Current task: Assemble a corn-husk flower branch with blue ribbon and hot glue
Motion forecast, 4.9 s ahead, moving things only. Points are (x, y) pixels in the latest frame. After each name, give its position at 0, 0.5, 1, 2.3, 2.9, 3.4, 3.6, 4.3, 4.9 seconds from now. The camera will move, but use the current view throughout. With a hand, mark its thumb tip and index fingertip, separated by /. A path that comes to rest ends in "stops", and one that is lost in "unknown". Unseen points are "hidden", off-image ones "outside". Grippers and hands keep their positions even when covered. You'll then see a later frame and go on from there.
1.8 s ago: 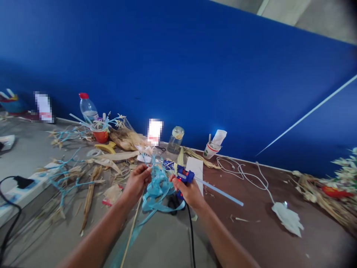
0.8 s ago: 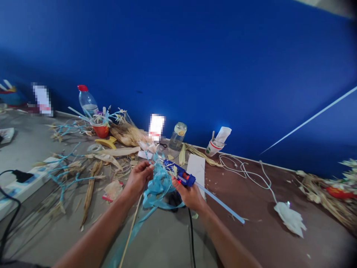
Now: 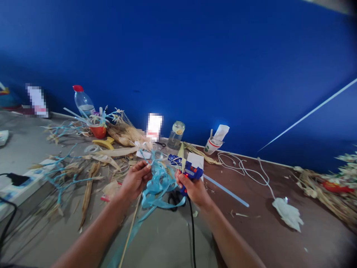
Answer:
blue hot glue gun: (187, 169) (185, 171) (186, 170) (185, 172) stops
right hand: (179, 174)/(177, 181) (178, 176)/(177, 183) (178, 174)/(177, 182) (177, 177)/(179, 189) stops

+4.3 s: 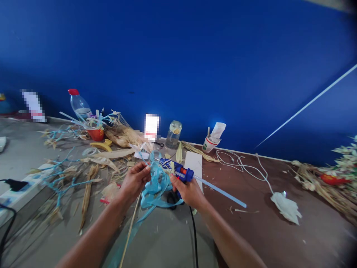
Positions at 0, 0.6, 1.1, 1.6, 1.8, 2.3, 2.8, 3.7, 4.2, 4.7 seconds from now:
blue hot glue gun: (178, 170) (179, 171) (178, 171) (175, 175) (174, 174) (176, 173) (188, 166) (188, 169) (191, 167) (188, 174)
left hand: (152, 167)/(149, 169) (153, 167)/(150, 168) (152, 167)/(150, 167) (149, 167)/(150, 167) (148, 166)/(150, 167) (151, 167)/(150, 167) (151, 168)/(149, 169) (149, 170)/(148, 170) (146, 163)/(142, 165) (151, 167)/(149, 167)
right hand: (172, 176)/(176, 189) (172, 177)/(176, 189) (172, 177)/(176, 187) (170, 178)/(173, 185) (169, 179)/(172, 184) (171, 179)/(176, 189) (180, 171)/(179, 183) (182, 168)/(176, 174) (194, 177)/(196, 162) (195, 183)/(192, 172)

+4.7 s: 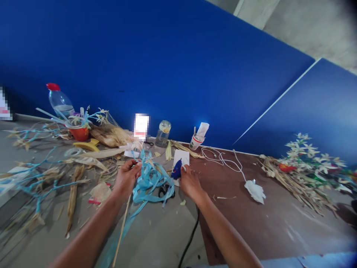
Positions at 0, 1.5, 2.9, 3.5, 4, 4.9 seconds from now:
right hand: (183, 177)/(181, 168) (152, 157)/(151, 158) (152, 157)/(153, 161) (165, 148)/(168, 153) (165, 146)/(169, 161) (157, 153)/(159, 159)

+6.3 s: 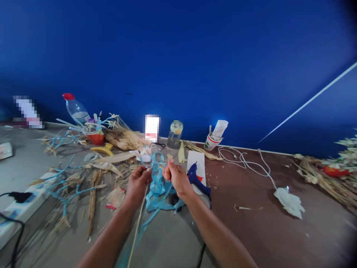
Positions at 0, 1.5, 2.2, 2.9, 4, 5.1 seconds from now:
corn-husk flower branch on a wooden stick: (147, 187) (147, 193) (145, 195) (145, 194) (145, 193) (143, 198)
light blue ribbon: (160, 191) (159, 200) (160, 200) (159, 201) (159, 199) (156, 203)
left hand: (152, 168)/(150, 169) (154, 170)/(152, 169) (156, 176)/(158, 175) (156, 174)/(156, 170) (155, 173)/(156, 167) (151, 179)/(153, 178)
right hand: (168, 160)/(169, 178) (155, 173)/(152, 171) (159, 173)/(156, 176) (158, 172)/(157, 174) (158, 172)/(157, 176) (151, 186)/(158, 183)

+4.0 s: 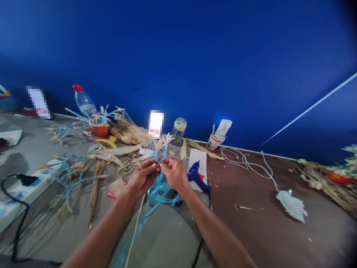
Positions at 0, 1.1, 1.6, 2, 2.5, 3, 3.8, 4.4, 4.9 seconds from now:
light blue ribbon: (160, 191) (157, 195) (157, 196) (157, 197) (160, 193) (164, 190) stops
left hand: (158, 165)/(159, 160) (154, 170)/(155, 170) (151, 165)/(151, 164) (151, 164)/(151, 164) (153, 169)/(151, 171) (156, 167)/(156, 168) (158, 164)/(159, 162) (155, 164)/(154, 163) (156, 166)/(157, 164)
right hand: (160, 165)/(159, 168) (153, 176)/(160, 174) (157, 173)/(161, 172) (158, 170)/(159, 171) (155, 169)/(158, 171) (159, 165)/(159, 169) (161, 164)/(162, 167) (158, 164)/(161, 167) (160, 166)/(164, 167)

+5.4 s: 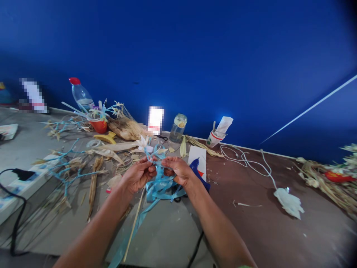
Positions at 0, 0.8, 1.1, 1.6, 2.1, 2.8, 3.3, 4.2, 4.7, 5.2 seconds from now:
blue hot glue gun: (196, 170) (196, 170) (196, 170) (195, 173) (216, 168) (172, 175) (170, 177) stops
left hand: (155, 163)/(154, 161) (156, 159)/(151, 160) stops
right hand: (161, 162)/(165, 165) (159, 162)/(163, 168) (189, 161)/(185, 158) (195, 181)/(198, 172) (205, 177)/(202, 168) (165, 185)/(167, 181) (162, 187)/(167, 184) (164, 187)/(171, 188) (166, 188)/(173, 188) (166, 187)/(174, 189)

